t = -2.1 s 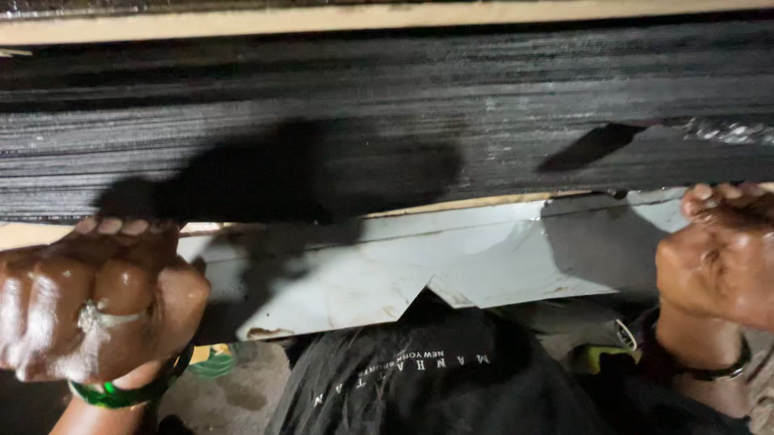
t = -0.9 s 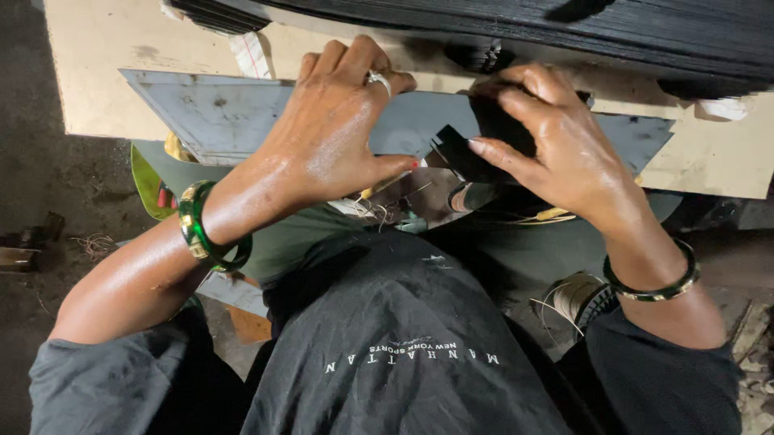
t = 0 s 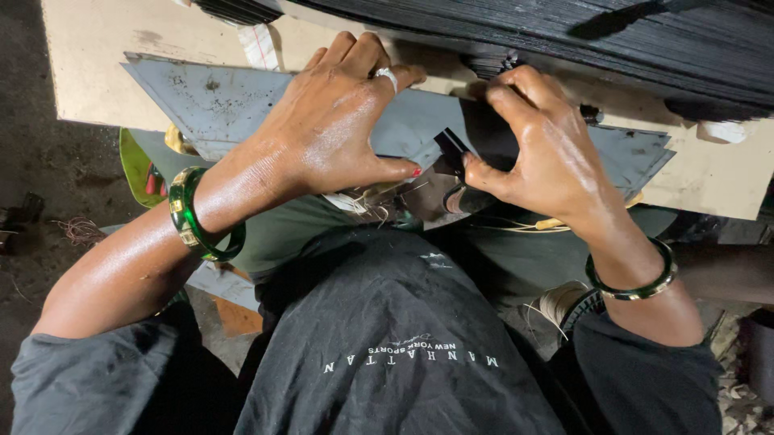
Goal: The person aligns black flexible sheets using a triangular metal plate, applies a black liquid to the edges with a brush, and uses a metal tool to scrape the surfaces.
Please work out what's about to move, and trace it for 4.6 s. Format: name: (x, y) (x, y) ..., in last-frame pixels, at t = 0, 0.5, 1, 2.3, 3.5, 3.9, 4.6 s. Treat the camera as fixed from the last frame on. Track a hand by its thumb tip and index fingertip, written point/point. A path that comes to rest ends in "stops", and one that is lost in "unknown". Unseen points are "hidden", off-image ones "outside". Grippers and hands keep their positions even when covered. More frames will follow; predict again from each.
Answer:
grey V-notched metal sheet: (414, 123) (418, 120) (425, 118) (420, 118) (547, 134) (509, 159) (480, 151)
left hand: (405, 170)/(416, 67) (418, 159)/(407, 75) (414, 173)/(402, 67) (407, 164)/(396, 70) (429, 166)/(429, 80) (378, 169)/(383, 84) (381, 137)/(407, 62)
right hand: (471, 160)/(488, 97) (471, 160)/(488, 89) (484, 164)/(510, 91) (462, 162)/(479, 79) (688, 208)/outside (760, 251)/(710, 214) (659, 211)/(643, 197)

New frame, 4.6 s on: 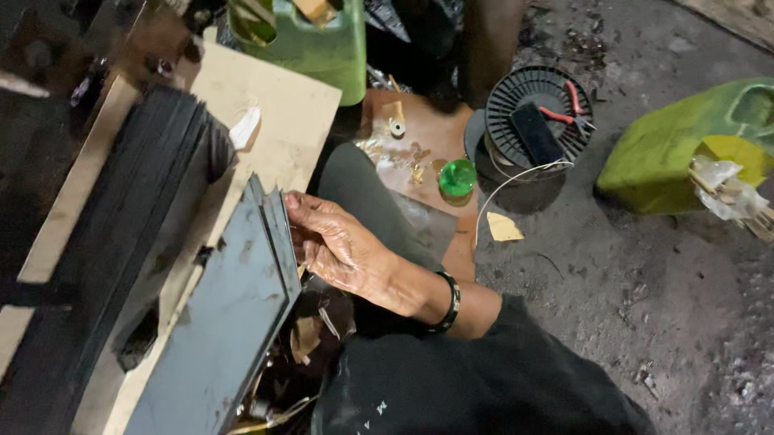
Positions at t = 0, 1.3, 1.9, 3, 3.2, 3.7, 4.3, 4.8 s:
grey V-notched metal sheet: (175, 393) (170, 396) (181, 400) (126, 375) (139, 371) (142, 387) (144, 380) (142, 367)
left hand: (201, 401)/(147, 373) (211, 413)/(146, 405) (210, 402)/(155, 417) (115, 388)/(106, 395) (141, 413)/(128, 408) (157, 419)/(136, 418) (157, 412)/(139, 406) (153, 397)/(133, 386)
right hand: (292, 190)/(275, 206) (273, 229)/(256, 196) (240, 384)/(152, 356) (278, 38)/(310, 45) (255, 70)/(256, 43) (255, 100)/(229, 82) (274, 108)/(234, 77) (289, 102)/(291, 57)

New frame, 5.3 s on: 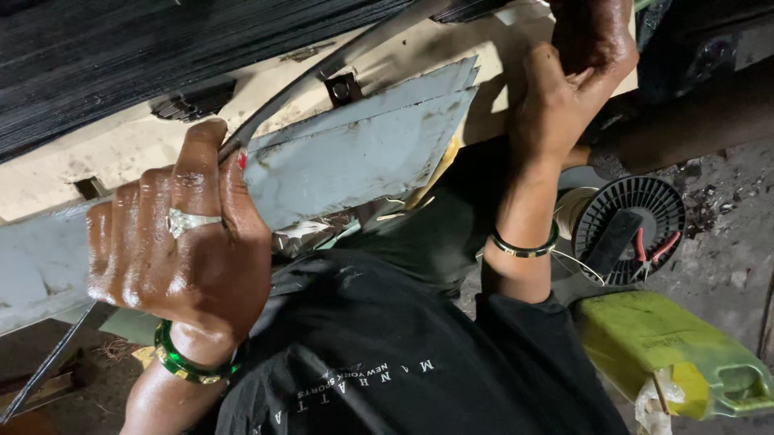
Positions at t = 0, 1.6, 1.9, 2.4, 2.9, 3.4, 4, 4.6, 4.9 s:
grey V-notched metal sheet: (237, 140) (182, 145) (116, 152) (110, 169) (111, 152) (110, 146) (124, 146) (133, 158) (145, 171)
left hand: (228, 177)/(210, 149) (166, 152)/(134, 126) (168, 157)/(133, 139) (152, 153)/(116, 136) (123, 109)/(102, 106) (151, 122)/(112, 100) (161, 124)/(134, 106) (135, 137)/(112, 119) (136, 164)/(120, 138)
right hand: (543, 46)/(603, 8) outside outside/(655, 4) outside (380, 80)/(405, 51) (371, 129)/(385, 93) (367, 74)/(375, 58) (491, 137)/(567, 96) (382, 34)/outside

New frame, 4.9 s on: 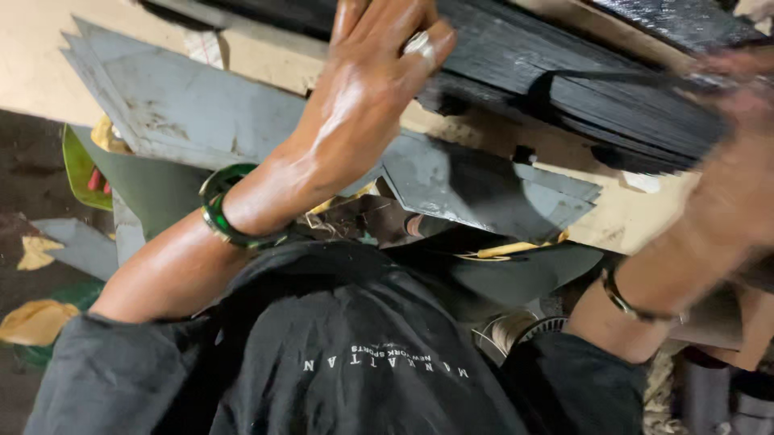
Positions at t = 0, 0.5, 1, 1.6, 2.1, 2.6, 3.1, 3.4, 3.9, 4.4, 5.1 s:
grey V-notched metal sheet: (417, 79) (360, 67) (394, 61) (380, 169) (369, 108) (405, 43) (409, 63) (413, 50) (411, 51) (409, 52) hidden
grey V-notched metal sheet: (387, 151) (387, 151) (387, 151) (387, 151) (387, 151) (387, 151) (387, 151) (387, 151) (387, 151) (387, 151) (361, 116)
left hand: (414, 68)/(432, 43) (249, 42)/(258, 29) (254, 3)/(270, 21) (198, 127)/(216, 110) (225, 64)/(212, 43) (231, 12)/(248, 1) (233, 28)/(247, 19) (215, 11)/outside outside (234, 17)/outside (351, 167)/(351, 79)
right hand: (690, 110)/(770, 87) (588, 160)/(578, 116) (629, 157)/(571, 146) (594, 208)/(546, 140) (587, 114)/(522, 115) (560, 99)/(521, 80) (538, 135)/(529, 110) (538, 110)/(529, 80) (638, 55)/(689, 10) (611, 97)/(636, 70) (397, 161)/(415, 99)

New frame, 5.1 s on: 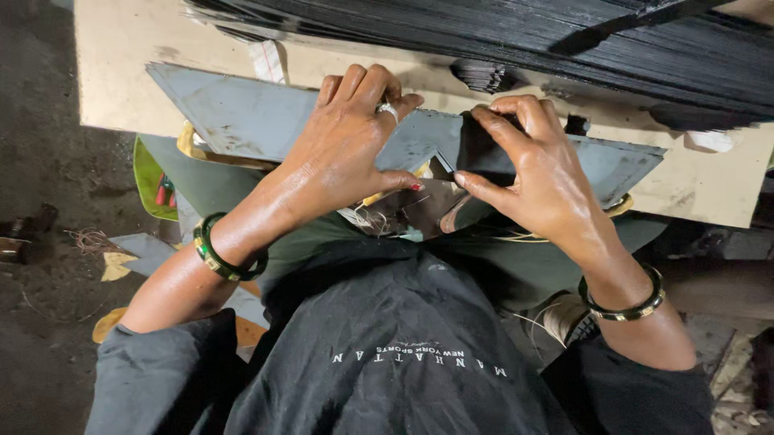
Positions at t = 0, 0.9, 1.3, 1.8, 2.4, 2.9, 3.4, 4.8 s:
grey V-notched metal sheet: (421, 135) (419, 136) (418, 137) (422, 142) (442, 150) (517, 122) (506, 123) (511, 128)
left hand: (413, 188)/(414, 100) (412, 179)/(410, 101) (418, 187)/(413, 98) (418, 183)/(412, 101) (393, 171)/(411, 141) (120, 53)/(72, 34) (219, 30)/(172, 3) (225, 46)/(177, 2)
right hand: (460, 179)/(479, 115) (462, 176)/(476, 114) (461, 173)/(480, 113) (460, 182)/(487, 116) (512, 178)/(517, 160) (537, 167)/(568, 162) (541, 184)/(573, 179) (544, 185)/(572, 184)

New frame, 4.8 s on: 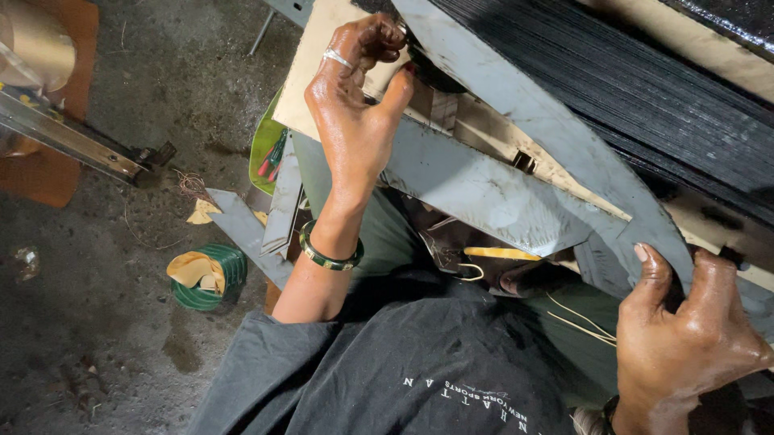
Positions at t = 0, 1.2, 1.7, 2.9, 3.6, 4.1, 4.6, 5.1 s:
grey V-notched metal sheet: (653, 224) (654, 222) (651, 221) (638, 213) (641, 186) (654, 183) (627, 190) (610, 173)
left hand: (408, 70)/(390, 27) (389, 66)/(398, 32) (384, 57)/(397, 25) (445, 53)/(418, 42) (429, 53)/(414, 35) (410, 47)/(394, 24) (401, 50)/(380, 44) (359, 62)/(376, 52)
right hand: (651, 282)/(685, 293) (649, 275)/(688, 278) (646, 273)/(685, 280) (635, 264)/(669, 268) (651, 246)/(679, 235) (670, 240)/(698, 221) (654, 225)/(701, 204) (696, 222)/(734, 237)

